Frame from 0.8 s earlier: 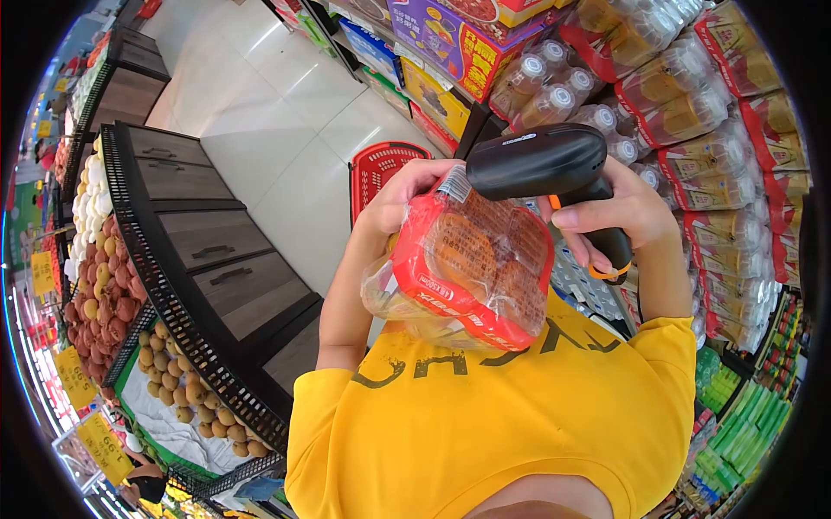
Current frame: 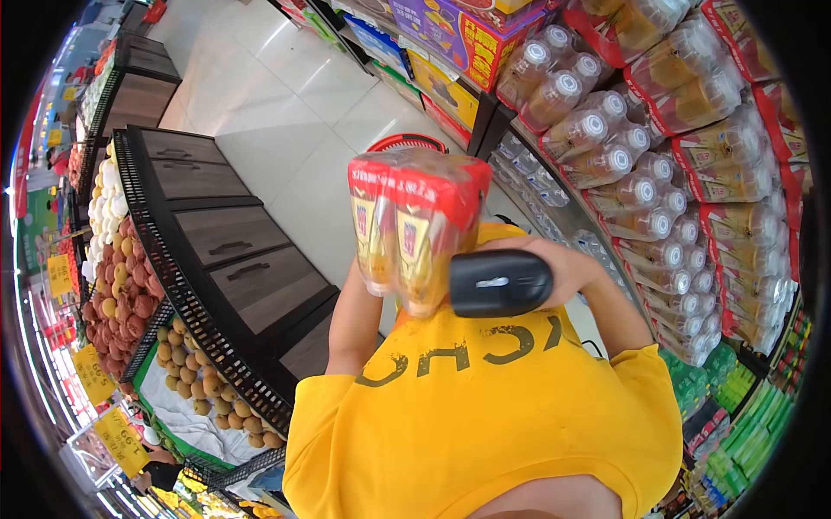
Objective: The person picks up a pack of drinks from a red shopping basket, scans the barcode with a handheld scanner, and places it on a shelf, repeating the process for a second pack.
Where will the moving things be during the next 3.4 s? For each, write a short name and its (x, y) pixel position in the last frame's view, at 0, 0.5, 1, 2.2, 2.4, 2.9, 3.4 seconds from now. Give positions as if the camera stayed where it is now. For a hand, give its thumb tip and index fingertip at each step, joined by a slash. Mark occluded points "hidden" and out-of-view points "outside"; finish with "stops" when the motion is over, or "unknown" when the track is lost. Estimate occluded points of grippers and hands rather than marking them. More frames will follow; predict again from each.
shrink-wrapped four-pack of bottled drinks: (415, 227) (420, 197) (469, 200) (412, 182) (412, 186) stops
black and orange barcode scanner: (504, 283) (470, 236) (519, 173) (542, 262) (541, 258) (536, 247) (522, 229)
left hand: (423, 207)/(454, 184) (427, 197)/(453, 183) (425, 188)/(450, 190) (398, 171)/(400, 183) (397, 176)/(400, 187) (404, 204)/(402, 204) (394, 307)/(399, 307)
right hand: (518, 314)/(480, 263) (479, 270)/(466, 235) (509, 190)/(504, 188) (536, 270)/(540, 269) (535, 266)/(539, 266) (530, 258)/(534, 256) (517, 245)/(522, 246)

